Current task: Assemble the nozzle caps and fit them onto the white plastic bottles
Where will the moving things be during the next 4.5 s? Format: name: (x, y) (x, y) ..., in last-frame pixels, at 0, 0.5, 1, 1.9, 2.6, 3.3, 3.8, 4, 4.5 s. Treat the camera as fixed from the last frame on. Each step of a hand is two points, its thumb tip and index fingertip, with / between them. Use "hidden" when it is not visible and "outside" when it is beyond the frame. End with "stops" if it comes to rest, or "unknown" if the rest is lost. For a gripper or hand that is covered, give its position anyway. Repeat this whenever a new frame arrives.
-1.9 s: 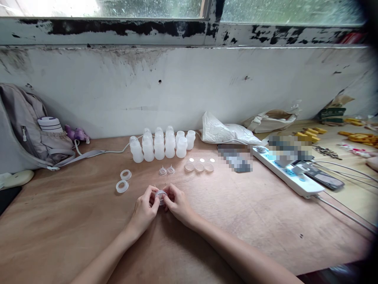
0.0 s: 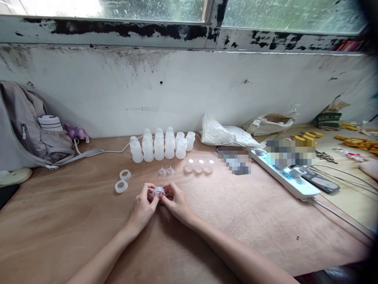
white plastic collar ring: (159, 192) (160, 194) (159, 197) (154, 200) (158, 200) (161, 194) (161, 201) stops
clear nozzle tip: (159, 189) (160, 191) (159, 194) (154, 192) (163, 194) (162, 191) (161, 199) stops
left hand: (157, 196)/(156, 191) (159, 196)/(158, 192) (158, 195)/(157, 197) (155, 197)/(151, 198) (159, 198)/(160, 194) (161, 200)/(162, 188) (163, 200)/(165, 196) stops
right hand: (159, 195)/(162, 192) (160, 196)/(164, 194) (161, 195)/(163, 197) (161, 197)/(158, 191) (164, 189)/(166, 196) (169, 188)/(165, 189) (178, 160)/(175, 161) (183, 134)/(182, 132) (176, 135)/(180, 134)

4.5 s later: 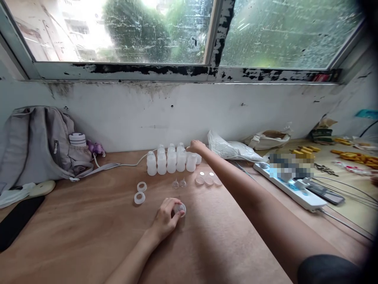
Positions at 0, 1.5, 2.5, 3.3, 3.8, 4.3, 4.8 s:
white plastic collar ring: (180, 210) (175, 198) (175, 197) (173, 197) (173, 195) (172, 197) (175, 201)
clear nozzle tip: (180, 208) (169, 197) (169, 196) (167, 197) (167, 196) (166, 196) (169, 203)
white plastic bottle: (190, 152) (188, 199) (189, 196) stops
left hand: (182, 211)/(183, 206) (172, 195)/(172, 195) (173, 197)/(171, 194) (171, 195)/(171, 195) (169, 194)/(169, 194) (170, 195)/(169, 195) (178, 203)/(174, 194)
right hand: (187, 150)/(191, 148) (193, 206)/(187, 190) (197, 195)/(191, 187) (196, 190)/(193, 198) (196, 197)/(190, 188) (195, 198)/(190, 194) (196, 192)/(192, 188)

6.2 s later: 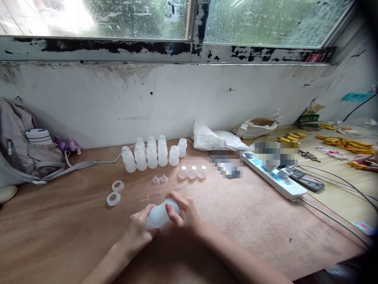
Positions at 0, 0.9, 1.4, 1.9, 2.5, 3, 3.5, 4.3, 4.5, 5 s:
white plastic collar ring: (149, 223) (139, 189) (149, 187) (153, 189) (161, 195) (163, 200) (167, 211) (174, 219) (175, 221) (173, 205)
clear nozzle tip: hidden (133, 183) (151, 179) (156, 181) (167, 191) (169, 198) (174, 209) hidden hidden hidden
white plastic bottle: (162, 214) (152, 204) (145, 207) (146, 207) (147, 207) (147, 209) (150, 216) (156, 223) (157, 225) (158, 217)
clear dome cap: (182, 173) (182, 173) (182, 173) (183, 177) (172, 188) (170, 198) (177, 208) (179, 218) (180, 219) (179, 201)
left hand: (153, 228)/(159, 214) (148, 201)/(155, 202) (140, 194)/(148, 194) (149, 201)/(150, 195) (152, 205)/(151, 196) (152, 207)/(150, 200) (156, 215)/(154, 206) (163, 226)/(159, 216) (163, 227)/(159, 217) (162, 222)/(160, 205)
right hand: (167, 205)/(168, 206) (158, 220)/(158, 200) (184, 181)/(181, 170) (185, 178)/(185, 170) (178, 184)/(177, 181) (173, 193)/(172, 192) (174, 187)/(170, 200) (171, 194)/(171, 209) (171, 196)/(173, 210) (177, 185)/(178, 190)

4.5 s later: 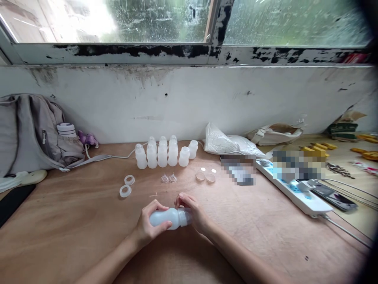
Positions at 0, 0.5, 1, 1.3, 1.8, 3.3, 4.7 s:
white plastic collar ring: (182, 218) (181, 203) (191, 155) (194, 121) (182, 140) stops
white plastic bottle: (165, 219) (166, 212) (180, 166) (187, 128) (181, 147) (184, 145) (184, 145)
clear dome cap: (187, 217) (188, 200) (198, 151) (198, 117) (183, 136) stops
white plastic collar ring: (125, 191) (125, 191) (125, 191) (125, 191) hidden (171, 187) (175, 194)
clear nozzle tip: (172, 178) (172, 178) (172, 178) (172, 178) (172, 178) (176, 195) (175, 191)
left hand: (171, 222)/(167, 213) (170, 217)/(168, 201) (160, 202)/(154, 184) (149, 196)/(153, 190) (134, 188)/(134, 179) (177, 192)/(174, 182) (174, 192)/(175, 193)
right hand: (179, 194)/(180, 207) (186, 184)/(187, 190) (195, 151)/(194, 146) (195, 118)/(197, 112) (181, 140)/(181, 135) (180, 203)/(176, 185) (178, 191)/(175, 189)

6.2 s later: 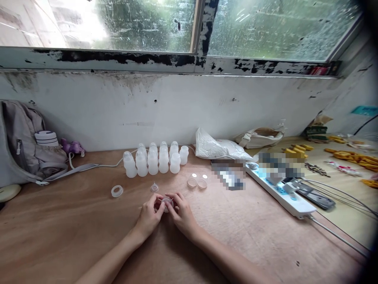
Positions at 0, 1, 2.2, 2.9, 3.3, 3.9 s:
white plastic collar ring: (166, 203) (164, 207) (166, 210) (165, 207) (166, 209) (165, 211)
right hand: (168, 203)/(164, 198) (168, 207)/(168, 210) (167, 202)/(164, 202) (167, 202)/(166, 204) (166, 203)/(166, 207) (166, 205)/(166, 210)

